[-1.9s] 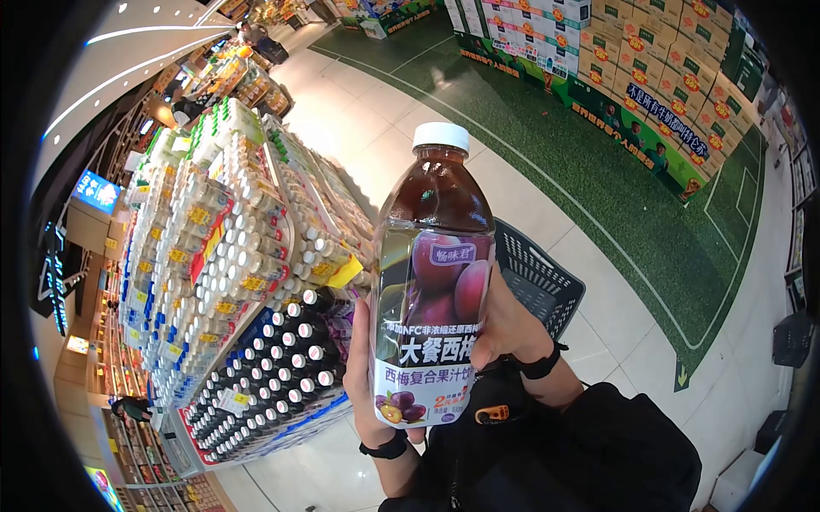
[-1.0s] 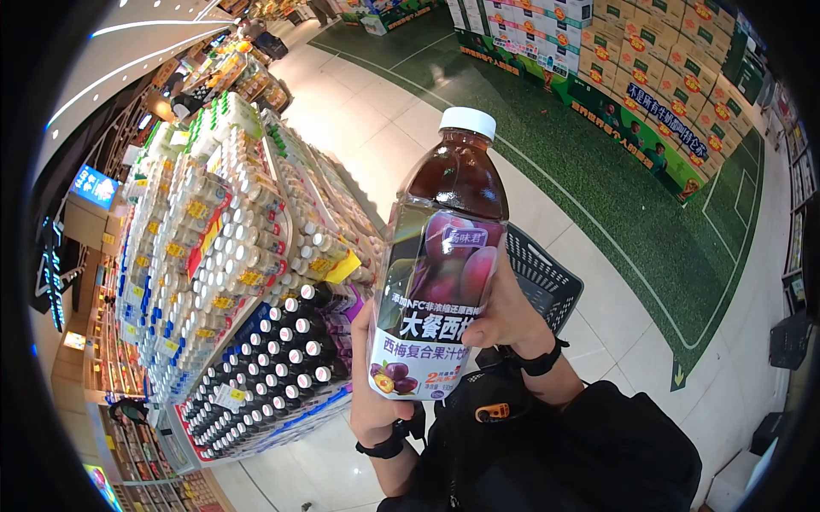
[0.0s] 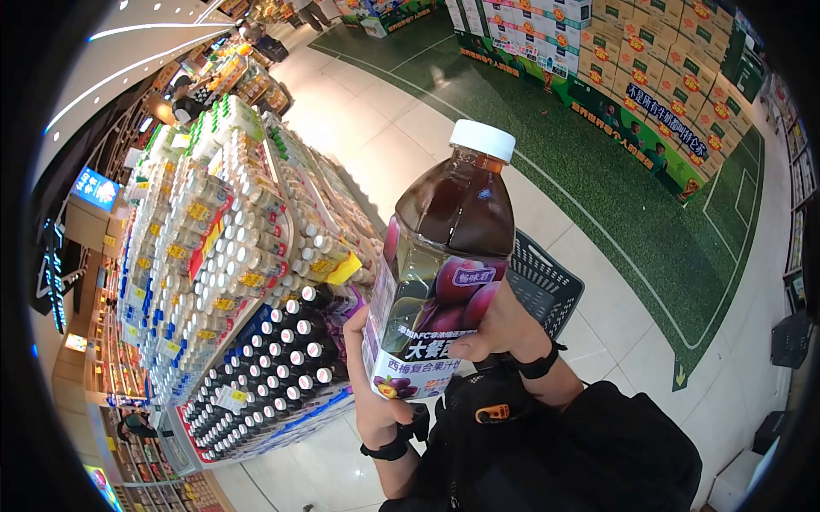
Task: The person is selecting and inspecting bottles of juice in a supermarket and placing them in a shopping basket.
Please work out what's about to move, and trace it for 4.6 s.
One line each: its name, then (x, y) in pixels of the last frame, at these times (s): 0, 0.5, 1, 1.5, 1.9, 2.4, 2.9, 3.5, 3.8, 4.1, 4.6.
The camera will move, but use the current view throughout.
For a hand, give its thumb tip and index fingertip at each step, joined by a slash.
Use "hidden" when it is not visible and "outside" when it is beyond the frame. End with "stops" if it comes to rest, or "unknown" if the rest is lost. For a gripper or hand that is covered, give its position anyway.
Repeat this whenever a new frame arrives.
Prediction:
prune juice bottle with purple plum label: (442, 271) (441, 270) (417, 276) (313, 345) (283, 377) (272, 401) (267, 426) (250, 431) (242, 427) (241, 423) (242, 417)
left hand: (399, 416)/(372, 300) (433, 409)/(371, 305) (427, 438)/(352, 312) (347, 474)/(273, 359) (313, 457)/(246, 389) (303, 452)/(236, 411) (296, 477)/(245, 419) (280, 497)/(231, 428) (278, 497)/(227, 425) (273, 495)/(229, 424) (274, 491)/(230, 420)
right hand: (451, 345)/(437, 237) (435, 350)/(436, 233) (425, 331)/(406, 245) (311, 403)/(306, 321) (285, 427)/(282, 364) (273, 431)/(287, 349) (267, 463)/(261, 376) (251, 465)/(248, 377) (241, 461)/(239, 375) (241, 456)/(240, 372) (241, 447)/(243, 365)

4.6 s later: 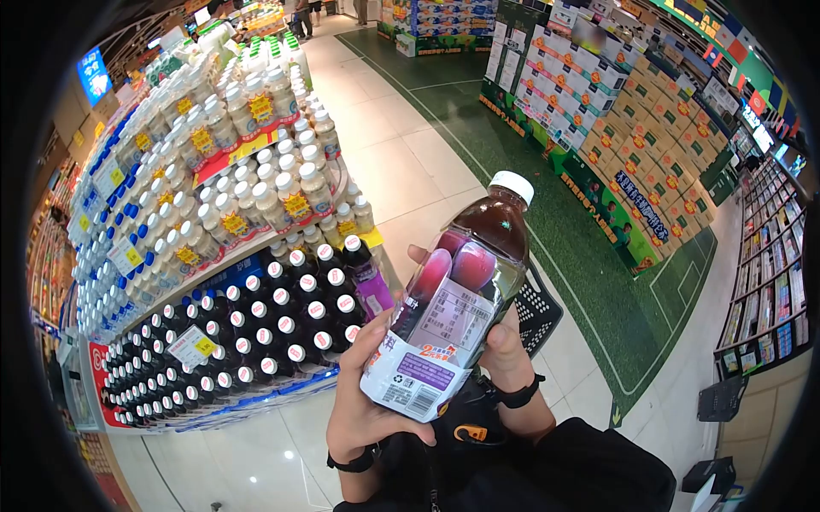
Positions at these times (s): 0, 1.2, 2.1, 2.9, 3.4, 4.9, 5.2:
prune juice bottle with purple plum label: (454, 301) (454, 307) (466, 307) (471, 312) (476, 315) (466, 305) (461, 302)
left hand: (433, 443)/(376, 326) (445, 445)/(381, 335) (463, 444)/(395, 344) (469, 447)/(403, 352) (471, 448)/(408, 355) (476, 433)/(405, 360) (473, 430)/(400, 353)
right hand: (488, 331)/(449, 239) (493, 330)/(452, 242) (504, 337)/(457, 245) (505, 345)/(465, 253) (508, 352)/(464, 255) (478, 367)/(475, 259) (480, 355)/(465, 256)

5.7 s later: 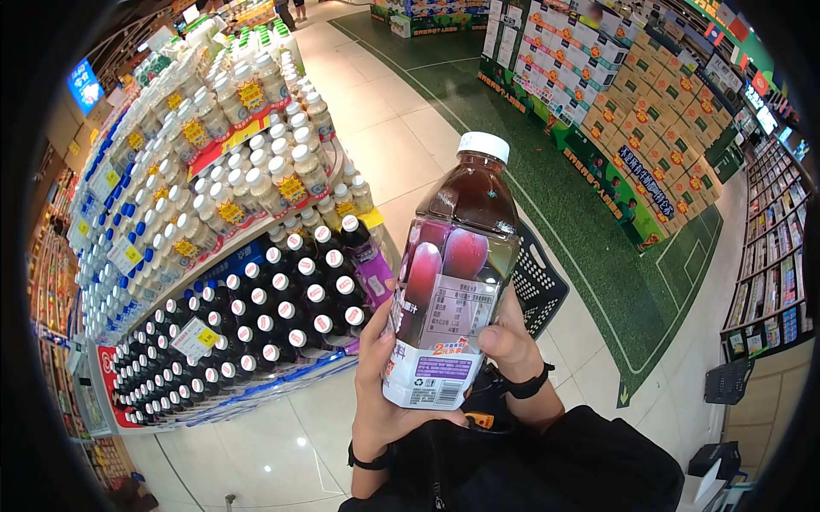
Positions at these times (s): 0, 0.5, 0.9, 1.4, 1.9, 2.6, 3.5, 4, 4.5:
prune juice bottle with purple plum label: (454, 278) (456, 277) (469, 295) (459, 311) (441, 313) (453, 316) (479, 303) (595, 232) (568, 231)
left hand: (471, 417)/(389, 330) (472, 424)/(365, 312) (448, 446)/(357, 295) (442, 409)/(356, 332) (443, 427)/(339, 346) (418, 404)/(357, 318) (434, 331)/(412, 285) (448, 349)/(429, 340) (471, 372)/(456, 379)
right hand: (478, 327)/(457, 238) (485, 332)/(479, 220) (477, 372)/(480, 252) (480, 375)/(460, 243) (467, 352)/(457, 225) (497, 358)/(505, 230) (552, 273)/(569, 247) (603, 210)/(614, 200) (569, 216)/(579, 210)

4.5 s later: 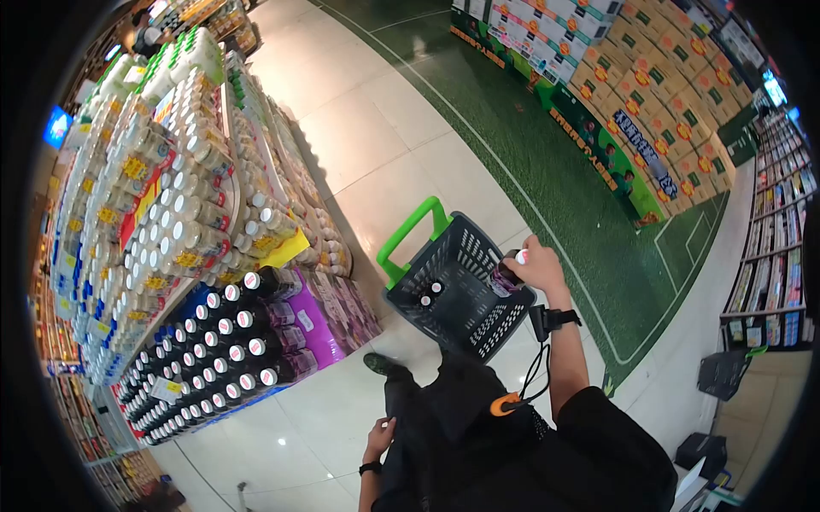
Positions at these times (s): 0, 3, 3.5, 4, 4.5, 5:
prune juice bottle with purple plum label: (509, 274) hidden (445, 278) stops
left hand: (396, 417)/(387, 416) (391, 427)/(389, 433) (364, 395)/(362, 396) (313, 395)/(307, 394) (270, 313)/(246, 298) (268, 288)/(244, 269)
right hand: (508, 258)/(527, 246) (448, 280)/(449, 269) (517, 207)/(515, 199) (574, 203)/(569, 192) (462, 205)/(456, 194) (536, 231)/(536, 213)

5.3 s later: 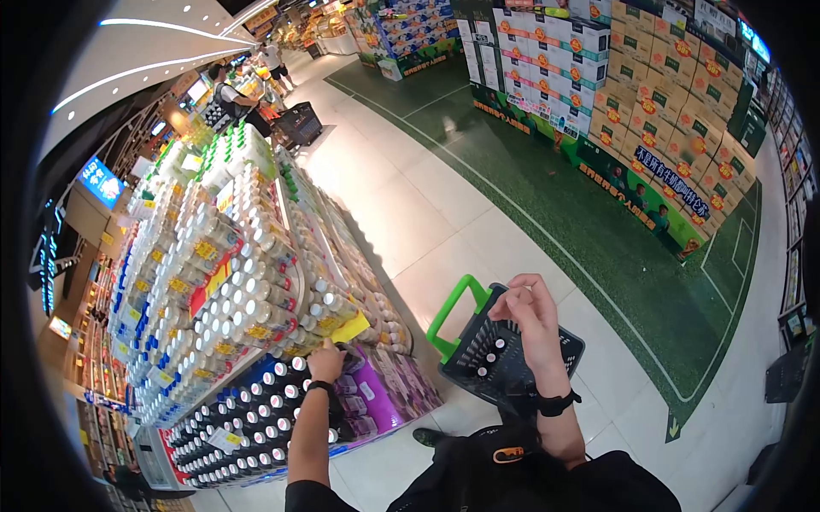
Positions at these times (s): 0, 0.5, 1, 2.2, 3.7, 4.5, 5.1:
dark mulberry juice bottle with berry label: (341, 360) (409, 360) (479, 327) (467, 353) (563, 364) (606, 373) (605, 372)
left hand: (344, 350)/(328, 344) (421, 352)/(406, 343) (474, 430)/(427, 358) (470, 490)/(426, 393) unknown
right hand: (510, 294)/(510, 281) (444, 391)/(432, 321) (531, 314)/(493, 288) (541, 426)/(476, 326) (595, 368)/(529, 286) (594, 372)/(568, 294) (588, 358)/(573, 284)

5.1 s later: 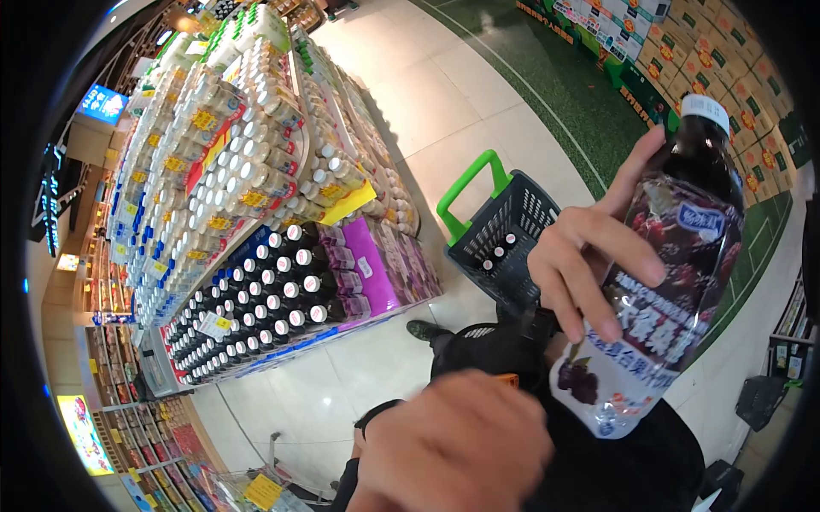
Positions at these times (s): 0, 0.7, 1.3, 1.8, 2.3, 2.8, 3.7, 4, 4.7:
dark mulberry juice bottle with berry label: (656, 274) (336, 329) (257, 376) (262, 415) (278, 427) (270, 434) (261, 387) (257, 393) (275, 394)
left hand: outside/(522, 509) (300, 438)/(332, 319) (281, 430)/(275, 374) (253, 415)/(283, 396) (270, 424)/(303, 412) (264, 448)/(279, 427) (296, 444)/(258, 374) (291, 455)/(261, 376) (308, 457)/(270, 379)
right hand: (664, 231)/(657, 117) (377, 379)/(321, 248) (232, 449)/(246, 342) (246, 493)/(247, 364) (273, 501)/(245, 370) (269, 496)/(259, 389) (264, 427)/(242, 348) (253, 439)/(249, 347) (272, 438)/(261, 357)

